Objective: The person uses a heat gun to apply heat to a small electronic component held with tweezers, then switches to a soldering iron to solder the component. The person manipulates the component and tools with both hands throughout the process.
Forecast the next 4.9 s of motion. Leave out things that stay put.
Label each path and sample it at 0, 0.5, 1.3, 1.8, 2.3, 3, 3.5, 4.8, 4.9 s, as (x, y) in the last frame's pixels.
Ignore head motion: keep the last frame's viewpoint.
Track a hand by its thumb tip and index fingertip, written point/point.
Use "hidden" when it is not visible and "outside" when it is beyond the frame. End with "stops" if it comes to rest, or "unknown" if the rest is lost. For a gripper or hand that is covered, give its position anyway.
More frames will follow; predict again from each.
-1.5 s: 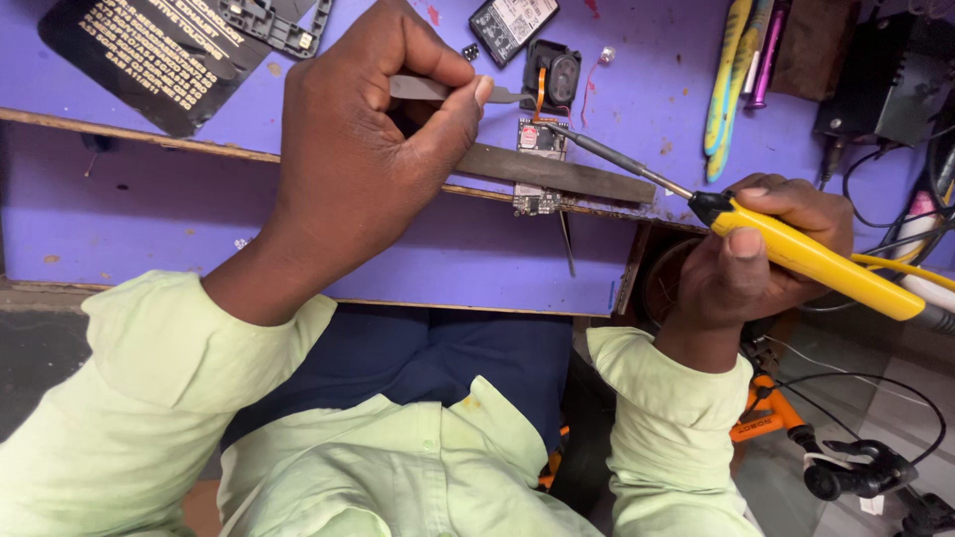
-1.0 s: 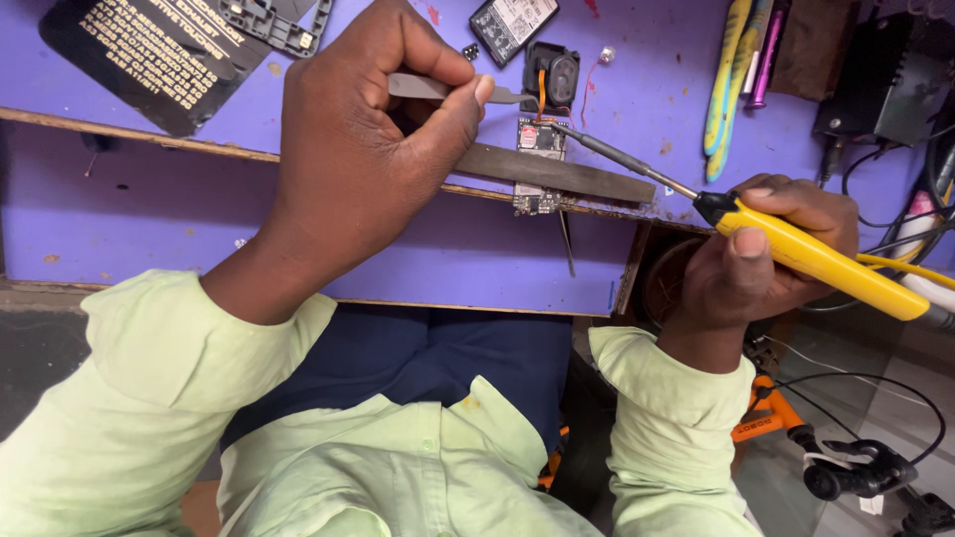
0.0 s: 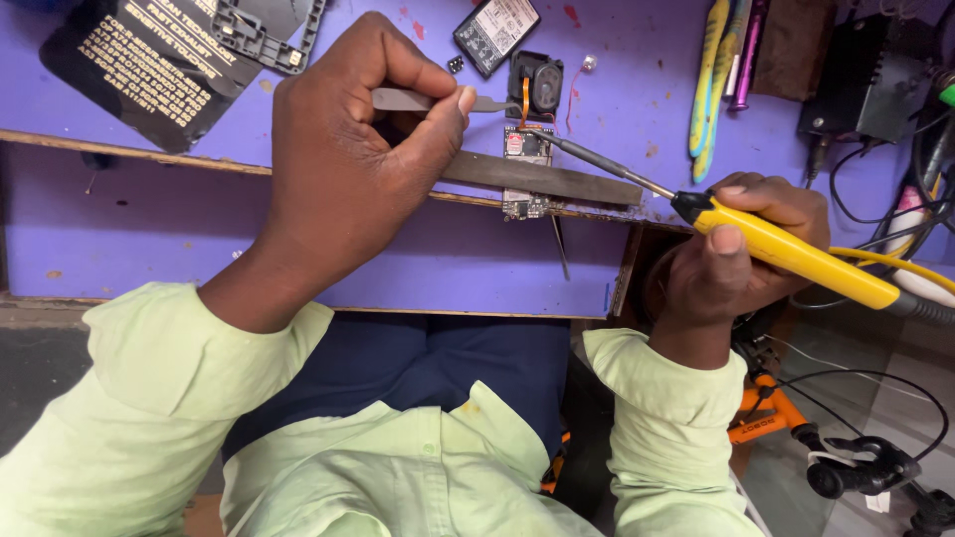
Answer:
yellow soldering iron: (716, 218) (719, 221) (730, 226) (732, 230) (736, 231) (777, 226) (721, 276) (689, 276) (695, 278)
metal tweezers: (427, 101) (425, 101) (422, 97) (444, 79) (474, 81) (442, 42) hidden (460, 27) (460, 27)
black speaker module with orange ribbon: (534, 87) (534, 88) (537, 82) (544, 72) (553, 41) (565, 44) stops
flat metal file: (521, 176) (521, 176) (521, 176) (521, 176) (521, 176) (521, 176) (521, 176) (540, 157) (553, 135)
left hand: (465, 94)/(430, 108) (465, 94)/(430, 108) (464, 82)/(429, 97) (468, 76)/(441, 77) (480, 90)/(448, 96) (444, 66)/(437, 53) (398, 81)/(447, 15) (468, 149)/(464, 127) (461, 131)/(459, 111)
right hand: (726, 233)/(747, 199) (729, 230)/(754, 200) (746, 240)/(769, 209) (746, 245)/(770, 213) (749, 244)/(771, 215) (794, 247)/(816, 208) (706, 299)/(752, 266) (650, 299)/(695, 269) (654, 303)/(699, 273)

